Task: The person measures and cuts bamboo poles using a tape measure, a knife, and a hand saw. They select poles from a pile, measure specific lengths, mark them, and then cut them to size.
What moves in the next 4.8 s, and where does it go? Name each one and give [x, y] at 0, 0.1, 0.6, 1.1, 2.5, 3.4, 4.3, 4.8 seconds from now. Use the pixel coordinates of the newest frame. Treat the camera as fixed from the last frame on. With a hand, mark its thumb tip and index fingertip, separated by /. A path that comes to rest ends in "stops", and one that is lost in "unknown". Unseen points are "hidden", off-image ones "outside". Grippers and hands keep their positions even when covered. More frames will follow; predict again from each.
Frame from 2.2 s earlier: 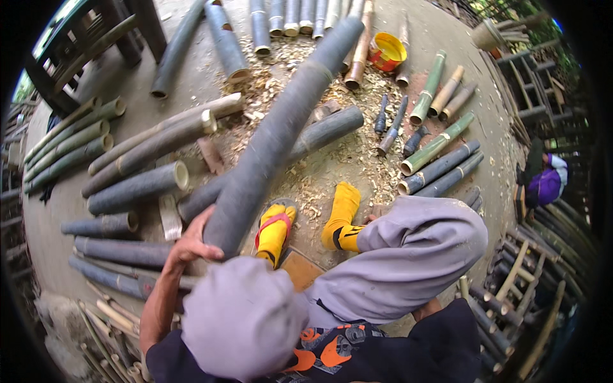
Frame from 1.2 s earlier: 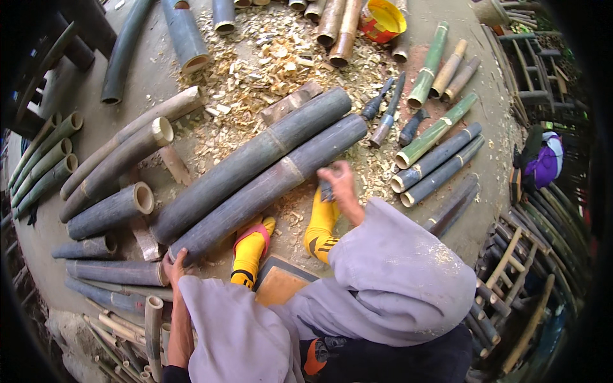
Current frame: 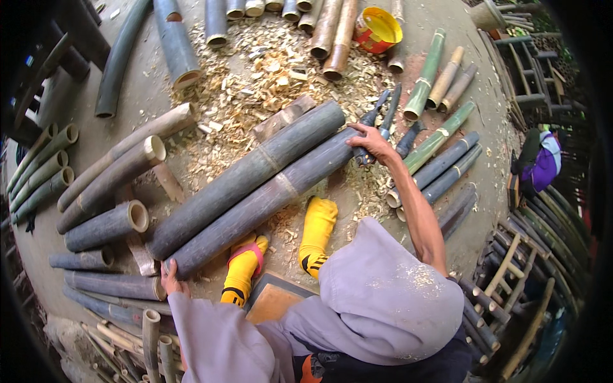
blue-gray bamboo pole with carved holes: [175, 38] [175, 38] [175, 38] [175, 38] [175, 38] [175, 38] [263, 135] [296, 195]
orange and black tape measure: [362, 154] [362, 155] [361, 160] [362, 159] [356, 180] [337, 192] [342, 182] [342, 182]
left hand: [171, 260]/[164, 255] [171, 262]/[163, 255] [168, 261]/[161, 254] [172, 262]/[164, 257] [171, 260]/[159, 262] [174, 119]/[158, 112] [312, 200]/[299, 191] [195, 132]/[187, 127]
right hand: [346, 143]/[349, 124] [346, 144]/[347, 123] [347, 147]/[347, 126] [348, 144]/[350, 125] [352, 156]/[351, 152] [334, 193]/[339, 180] [319, 190]/[312, 163] [402, 221]/[370, 206]

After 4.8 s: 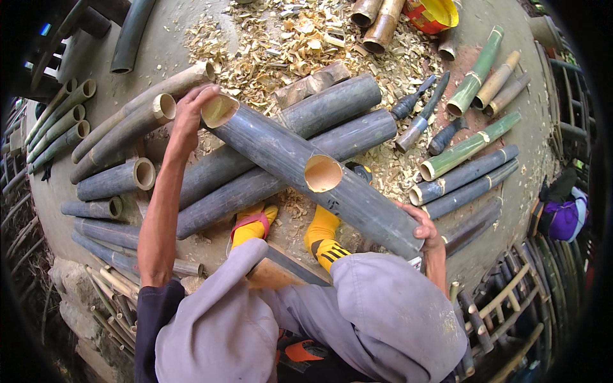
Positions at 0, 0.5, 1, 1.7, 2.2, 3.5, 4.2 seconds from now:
blue-gray bamboo pole with carved holes: [311, 174] [311, 182] [306, 188] [304, 190] [304, 191] [306, 192] [291, 162]
left hand: [214, 90]/[209, 83] [196, 224]/[190, 211] [209, 238]/[205, 232] [209, 234]/[207, 233] [210, 234]/[208, 234] [213, 235]/[208, 233] [192, 217]/[189, 215]
right hand: [419, 230]/[392, 201] [423, 140]/[409, 131] [409, 130]/[405, 127] [408, 124]/[405, 122] [408, 123]/[402, 122] [413, 124]/[407, 122] [392, 82]/[388, 84]

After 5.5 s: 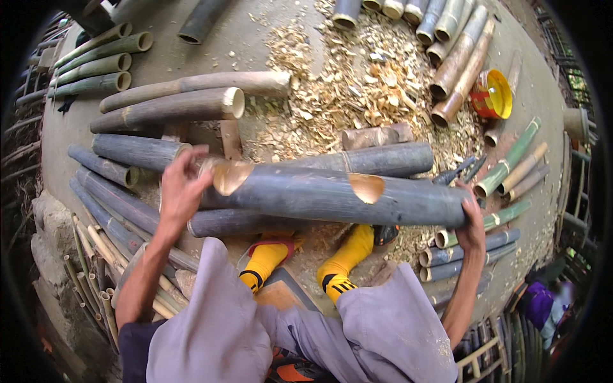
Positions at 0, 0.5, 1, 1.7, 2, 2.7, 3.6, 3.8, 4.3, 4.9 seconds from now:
long purplish-gray bamboo pole: [283, 223] [283, 223] [296, 215] [305, 140] [356, 75] [336, 10] stops
long dark gray bamboo pole: [330, 163] [330, 163] [330, 163] [330, 163] [301, 175] [317, 158] [311, 183] [312, 180] [294, 185] [305, 174]
blue-gray bamboo pole with carved holes: [345, 196] [377, 61] [309, 39] stops
orange and black tape measure: [385, 234] [385, 234] [385, 234] [385, 234] [385, 234] [385, 234] [377, 229] [384, 239] [393, 256] [396, 245]
short thick dark bamboo tube: [139, 152] [139, 152] [139, 152] [139, 152] [139, 152] [139, 152] [139, 152] [139, 152] [139, 147] [125, 146]
brown wooden block: [376, 136] [376, 136] [376, 136] [376, 136] [381, 144] [389, 164] [370, 165] stops
left hand: [212, 170]/[204, 150] [306, 165]/[304, 142] [300, 225]/[314, 193] [328, 220]/[351, 190] [282, 207]/[282, 173] [262, 205]/[264, 159] [292, 199]/[306, 160] [305, 195]/[316, 162] [192, 151]/[188, 132] [262, 192]/[268, 159]
right hand: [466, 202]/[458, 182] [451, 145]/[435, 136] [384, 186]/[400, 157] [360, 263]/[378, 229] [363, 132]/[379, 119] [396, 163]/[400, 144] [370, 236]/[388, 220] [376, 241]/[391, 226] [395, 245]/[406, 229] [403, 242]/[402, 228]

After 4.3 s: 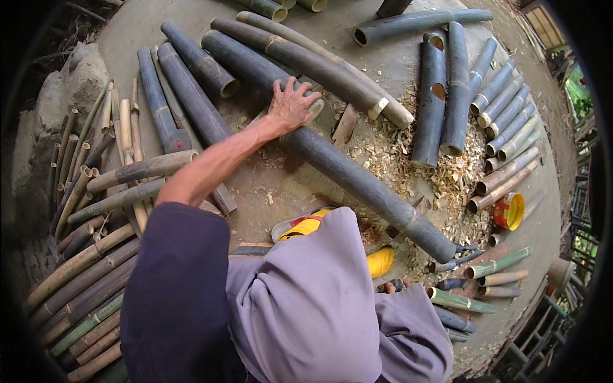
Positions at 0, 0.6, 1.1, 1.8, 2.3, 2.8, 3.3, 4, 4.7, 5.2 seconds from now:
long dark gray bamboo pole: [369, 189] [366, 188] [372, 182] [369, 193] [369, 193] [369, 193] [365, 199] [366, 198] [359, 197] [361, 199]
orange and black tape measure: [393, 286] [404, 276] [404, 241] [387, 226] [396, 227] [455, 274] stops
short black-handled knife: [452, 283] [452, 283] [452, 283] [452, 283] [452, 283] [452, 283] [452, 283] [446, 288] [416, 279] [415, 276]
short thick dark bamboo tube: [261, 73] [237, 62] stops
left hand: [308, 111]/[318, 96] [330, 181]/[355, 160] [351, 177]/[371, 157] [327, 182]/[328, 178] [289, 115]/[287, 113] [368, 157]/[372, 149] [432, 254]/[447, 255] [432, 253]/[439, 252] stops
right hand: [397, 279]/[407, 273] [409, 276]/[408, 268] [401, 249]/[412, 231] [372, 229]/[380, 226] [387, 226]/[394, 228] [449, 267]/[451, 268] [453, 263]/[449, 264] [456, 282]/[460, 287] [412, 283]/[424, 278] [411, 280]/[424, 275]

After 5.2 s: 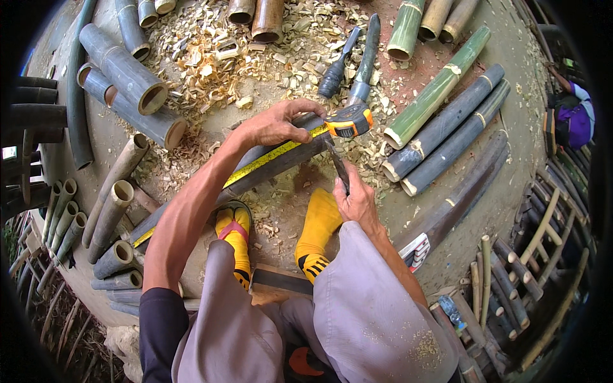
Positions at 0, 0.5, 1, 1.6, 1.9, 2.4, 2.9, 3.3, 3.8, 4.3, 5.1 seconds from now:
long dark gray bamboo pole: [238, 179] [237, 180] [237, 179] [237, 174] [239, 171] [243, 173] [217, 183] [227, 173] [227, 173] [227, 173] [220, 166]
blue-gray bamboo pole with carved holes: [128, 108] [128, 108] [128, 108] [128, 108] [128, 108] [128, 108] [128, 108] [128, 108] [128, 108] [110, 103] [116, 102]
orange and black tape measure: [350, 122] [349, 122] [349, 122] [355, 141] [356, 139] [354, 139] [352, 139] [310, 204] [325, 204] [351, 211] hidden
short black-handled knife: [340, 168] [340, 168] [340, 167] [346, 178] [377, 196] [402, 90] stops
left hand: [309, 141]/[324, 118] [308, 141]/[323, 118] [307, 141]/[323, 118] [310, 152]/[327, 132] [310, 152]/[326, 134] [310, 152]/[327, 131] [316, 152]/[317, 115] [244, 229]/[233, 220] [198, 122]/[183, 95] [158, 126]/[163, 110] [212, 201]/[201, 163]
right hand: [338, 181]/[342, 157] [338, 182]/[342, 158] [339, 180]/[343, 157] [344, 194]/[347, 176] [371, 207]/[379, 190] [395, 68]/[419, 59] [360, 162]/[348, 124] [319, 208]/[305, 195] [325, 212]/[322, 193] [355, 216]/[356, 208] [380, 219]/[393, 210]

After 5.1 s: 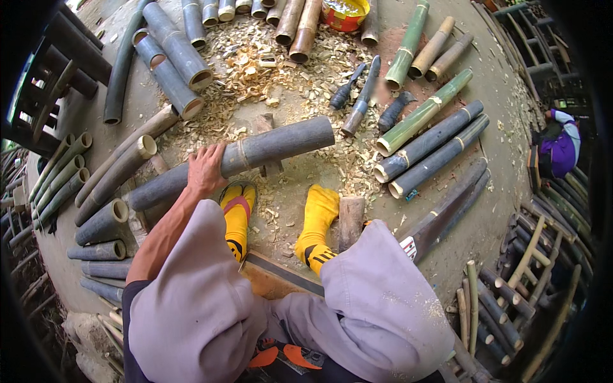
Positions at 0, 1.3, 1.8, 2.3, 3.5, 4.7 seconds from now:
orange and black tape measure: hidden [263, 181] [362, 135] [353, 134] [351, 138] [262, 214]
left hand: [223, 182]/[223, 143] [136, 203]/[138, 203] [128, 208]/[132, 210] [123, 210]/[126, 213] [123, 212]/[125, 214] [158, 191]/[158, 191]
right hand: [369, 228]/[381, 220] [272, 185]/[262, 170] [359, 141]/[361, 123] [353, 135]/[356, 118] [350, 137]/[355, 120] [264, 223]/[265, 201]

